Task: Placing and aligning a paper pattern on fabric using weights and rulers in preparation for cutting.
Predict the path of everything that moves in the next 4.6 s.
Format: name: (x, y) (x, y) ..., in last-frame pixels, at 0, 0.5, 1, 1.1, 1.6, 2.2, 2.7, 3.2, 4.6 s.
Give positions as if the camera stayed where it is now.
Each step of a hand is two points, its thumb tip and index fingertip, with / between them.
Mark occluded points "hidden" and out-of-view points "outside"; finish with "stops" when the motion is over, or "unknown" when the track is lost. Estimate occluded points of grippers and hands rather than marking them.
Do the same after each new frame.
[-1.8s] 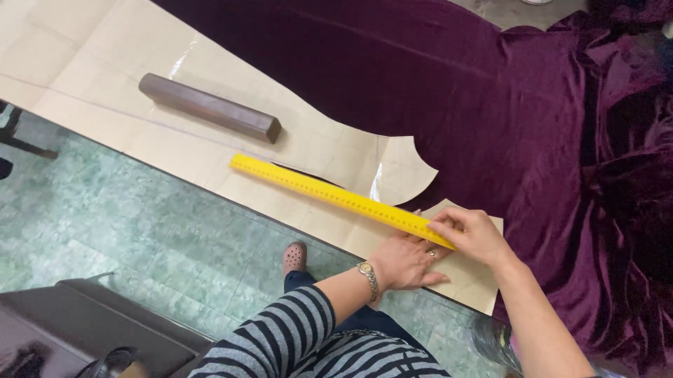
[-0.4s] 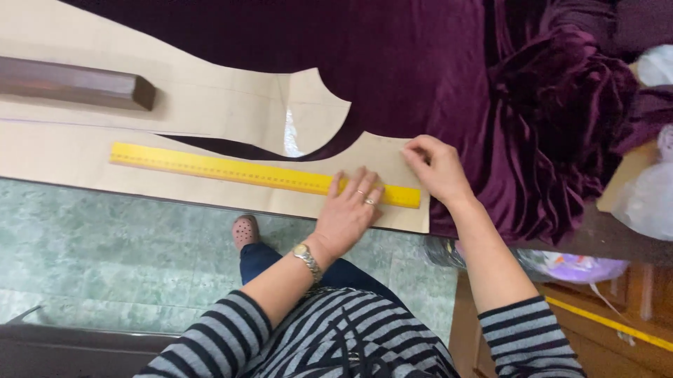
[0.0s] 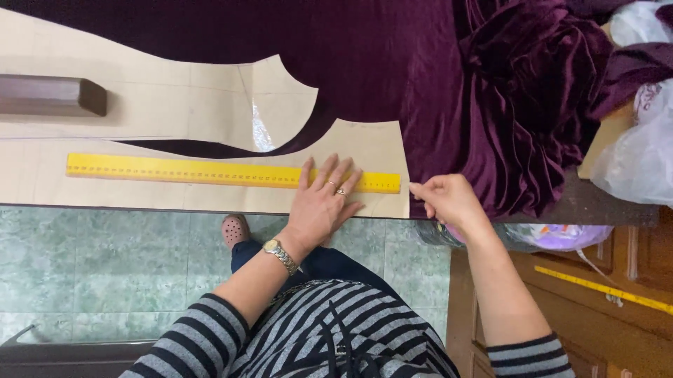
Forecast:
purple velvet fabric: (368, 63) (368, 63) (368, 63) (368, 63) (368, 63) (368, 63) (368, 63) (391, 36) (393, 32)
left hand: (362, 205)/(360, 171) (368, 208)/(362, 169) (324, 222)/(327, 194) (298, 221)/(299, 204) (265, 213)/(267, 210) (268, 214)/(272, 210) (273, 216)/(277, 207) (380, 202)/(400, 188) (395, 198)/(410, 186)
right hand: (413, 189)/(416, 199) (406, 205)/(412, 208) (406, 206)/(416, 209) (408, 208)/(416, 201) (409, 214)/(402, 210) (413, 216)/(403, 210) (451, 204)/(448, 195) (534, 214)/(532, 219) (511, 219)/(512, 225)

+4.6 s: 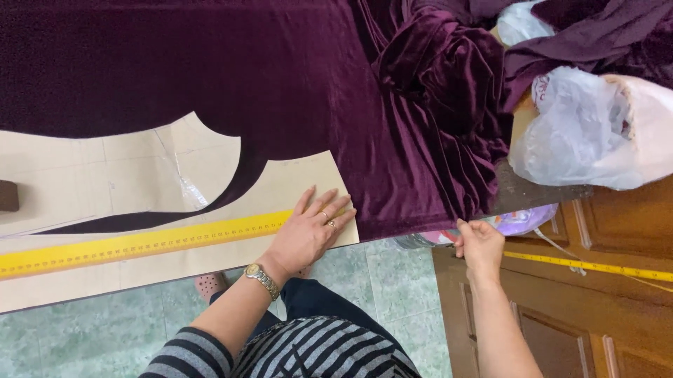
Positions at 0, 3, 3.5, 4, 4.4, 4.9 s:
purple velvet fabric: (294, 79) outside stops
left hand: (340, 229)/(354, 213) outside outside outside outside outside

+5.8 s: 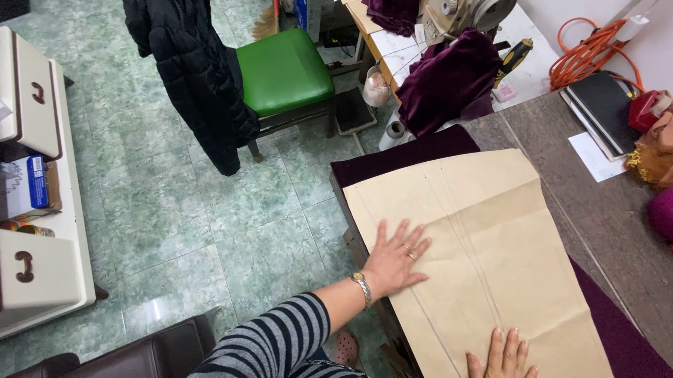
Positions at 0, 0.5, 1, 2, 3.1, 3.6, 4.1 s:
purple velvet fabric: (626, 341) (626, 341) (626, 341) (626, 341) (582, 247) (583, 239) outside
left hand: (431, 278)/(432, 239) (407, 241)/(405, 203) (410, 241)/(407, 201) (405, 232)/(404, 189) (399, 148)/(398, 146) (402, 152)/(402, 152) (403, 147)/(406, 134)
right hand: (470, 352)/(499, 329) (471, 355)/(500, 333) (475, 337)/(504, 318) (406, 179)/(421, 161) stops

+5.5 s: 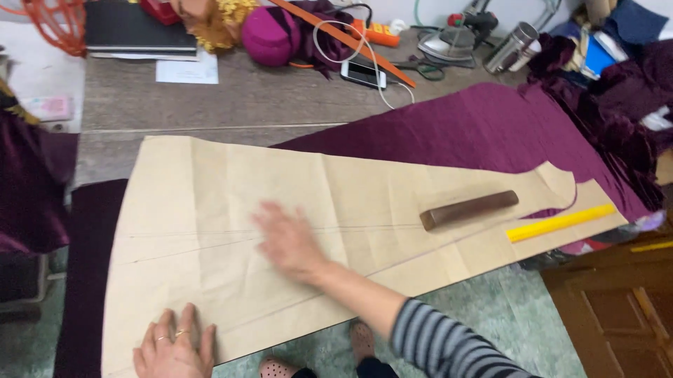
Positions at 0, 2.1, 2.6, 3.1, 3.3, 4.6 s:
orange curved ruler: (345, 39) (346, 33) (448, 53) (424, 122) (403, 183) (318, 249)
right hand: (263, 246)/(255, 218) (379, 69)/(377, 55) (475, 82)/(474, 67) unknown

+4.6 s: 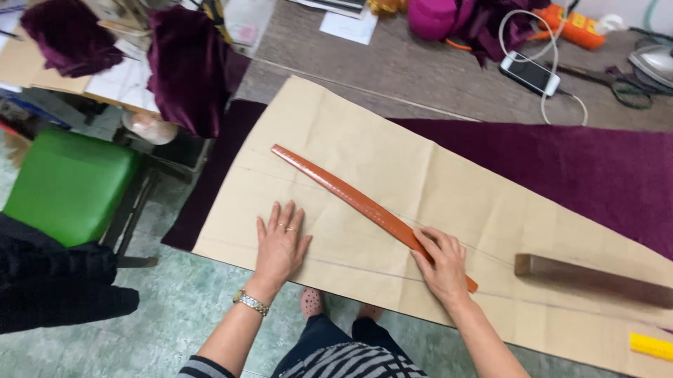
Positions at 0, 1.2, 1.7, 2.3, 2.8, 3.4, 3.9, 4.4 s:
orange curved ruler: (374, 214) (374, 212) (388, 206) (399, 199) (395, 206) (394, 216) (377, 212) (367, 209)
left hand: (310, 239)/(302, 212) (357, 248)/(345, 214) (296, 234)/(286, 202) (269, 240)/(256, 205) (262, 238)/(245, 201) (281, 225)/(269, 186) (306, 184)/(310, 155) (308, 186)/(312, 156)
right hand: (413, 252)/(414, 233) (418, 249)/(416, 231) (418, 248)/(415, 232) (420, 241)/(417, 229) (353, 197)/(356, 174) (341, 193)/(344, 168) (347, 192)/(351, 171) (414, 196)/(427, 177)

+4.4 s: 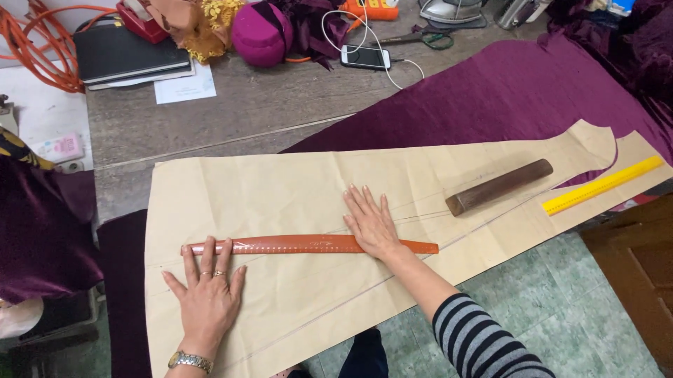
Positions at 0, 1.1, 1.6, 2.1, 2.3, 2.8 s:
left hand: (244, 272)/(228, 241) (244, 271)/(229, 240) (242, 267)/(227, 240) (279, 259)/(269, 236) (330, 254)/(332, 235) (350, 255)/(351, 246)
right hand: (346, 216)/(345, 192) (345, 218)/(344, 193) (351, 215)/(352, 190) (501, 235)/(497, 227) (516, 235)/(511, 226) (534, 212)/(529, 207)

